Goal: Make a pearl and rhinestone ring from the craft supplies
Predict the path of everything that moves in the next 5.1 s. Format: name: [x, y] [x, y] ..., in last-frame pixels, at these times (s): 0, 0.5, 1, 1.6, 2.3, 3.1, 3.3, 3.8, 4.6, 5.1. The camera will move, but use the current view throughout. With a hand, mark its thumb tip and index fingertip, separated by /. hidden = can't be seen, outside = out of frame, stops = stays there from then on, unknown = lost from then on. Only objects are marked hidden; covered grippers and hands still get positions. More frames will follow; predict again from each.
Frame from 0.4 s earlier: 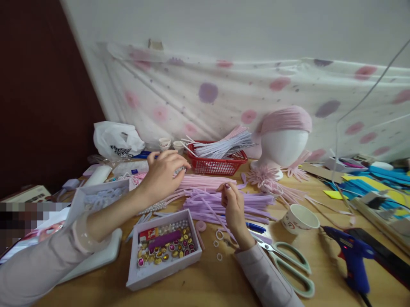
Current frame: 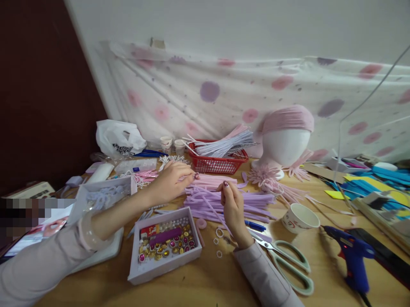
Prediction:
left hand: [196, 176]/[198, 181] [198, 185]/[202, 185] [197, 187]/[206, 185] [192, 175]/[191, 177] [188, 182]/[190, 181] [198, 198]/[202, 196] [197, 200]/[202, 198] [198, 204]/[199, 203] [197, 195]/[202, 192] [197, 200]/[200, 204]
right hand: [226, 183]/[218, 193] [225, 183]/[218, 194] [223, 184]/[217, 195] [219, 187]/[214, 199] [212, 193]/[212, 197] [206, 193]/[209, 204] [205, 194]/[208, 204] [203, 195]/[204, 204] [207, 192]/[208, 200] [208, 191]/[208, 201]

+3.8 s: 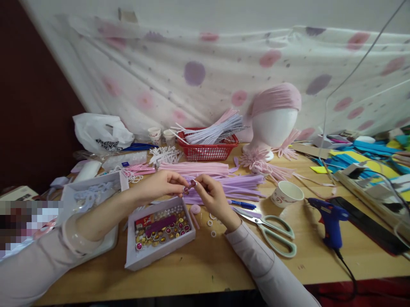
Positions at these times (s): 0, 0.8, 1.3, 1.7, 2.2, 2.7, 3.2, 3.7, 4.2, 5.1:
left hand: [188, 191]/[190, 190] [187, 183]/[192, 179] [188, 187]/[191, 190] [189, 178]/[188, 187] [185, 185]/[188, 187] [186, 184]/[187, 187] [181, 186]/[181, 197] [181, 197]/[177, 205] [186, 189]/[192, 184] [185, 188]/[195, 187]

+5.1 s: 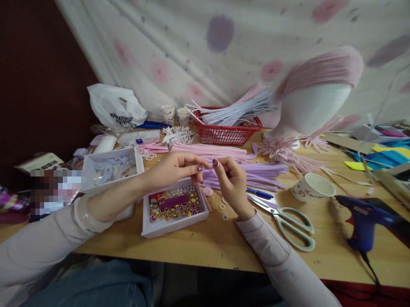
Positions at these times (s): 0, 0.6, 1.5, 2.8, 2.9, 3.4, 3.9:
scissors with pale green handles: [282, 216] [282, 216] [282, 216] [239, 219] [201, 210] [186, 185] [296, 217]
left hand: [202, 170]/[213, 169] [203, 155]/[201, 160] [196, 150]/[196, 152] [168, 158]/[157, 151] [167, 161]/[152, 154] [160, 159]/[141, 153] [156, 150]/[146, 146]
right hand: [215, 163]/[214, 171] [214, 163]/[214, 170] [279, 192]/[276, 190] [247, 254]/[235, 213] [199, 242]/[200, 212] [189, 201]/[193, 197] [295, 225]/[298, 224]

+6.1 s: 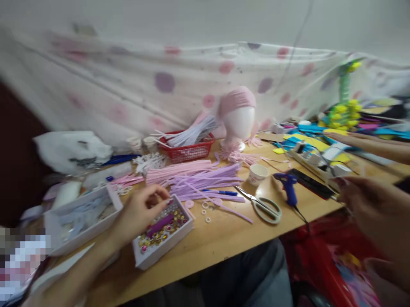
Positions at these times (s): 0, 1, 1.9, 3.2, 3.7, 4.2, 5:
left hand: [169, 200]/[167, 198] [132, 178]/[139, 179] [129, 158]/[143, 157] [133, 169]/[131, 171] [145, 234]/[145, 242] [178, 214]/[182, 219] [205, 206]/[206, 207]
right hand: [320, 184]/[314, 181] [174, 153]/[181, 168] [176, 161]/[180, 173] [176, 184]/[177, 189] [176, 184]/[175, 182] [198, 176]/[199, 175] [207, 172]/[209, 173]

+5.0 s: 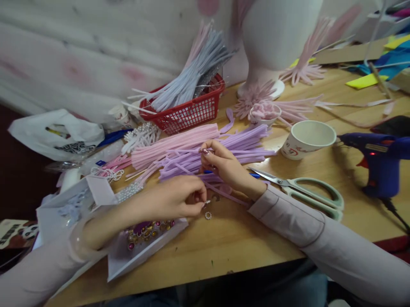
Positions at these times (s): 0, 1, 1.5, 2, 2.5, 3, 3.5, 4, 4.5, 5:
pearl bead ring: [208, 201] [178, 186] [178, 191] stops
left hand: [199, 205]/[202, 205] [174, 189]/[178, 179] [174, 189]/[177, 189] [175, 190]/[176, 188] [175, 191]/[175, 186] [175, 193]/[176, 187] [177, 194]/[173, 190] [176, 194]/[174, 189] [176, 193]/[173, 189] [173, 194]/[174, 189]
right hand: [198, 153]/[204, 153] [180, 185]/[183, 189] [179, 190]/[182, 193] [177, 189]/[183, 195] [178, 187]/[183, 193] [179, 188]/[182, 193] [178, 188]/[182, 194] [179, 187]/[182, 192] stops

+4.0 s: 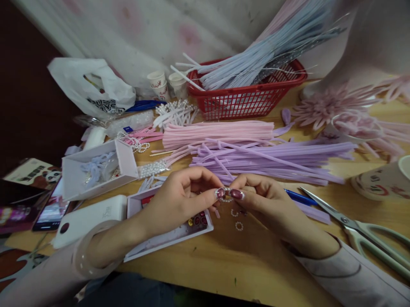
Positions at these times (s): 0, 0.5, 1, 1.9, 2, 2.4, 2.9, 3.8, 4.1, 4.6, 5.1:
left hand: [227, 199]/[223, 191] [227, 198]/[223, 190] [221, 196]/[223, 190] [221, 196]/[223, 190] [220, 195]/[222, 190] [222, 199]/[223, 192] [222, 204]/[223, 193] [224, 204]/[221, 191] [222, 204]/[216, 184] [220, 198]/[209, 171] [222, 200]/[212, 173]

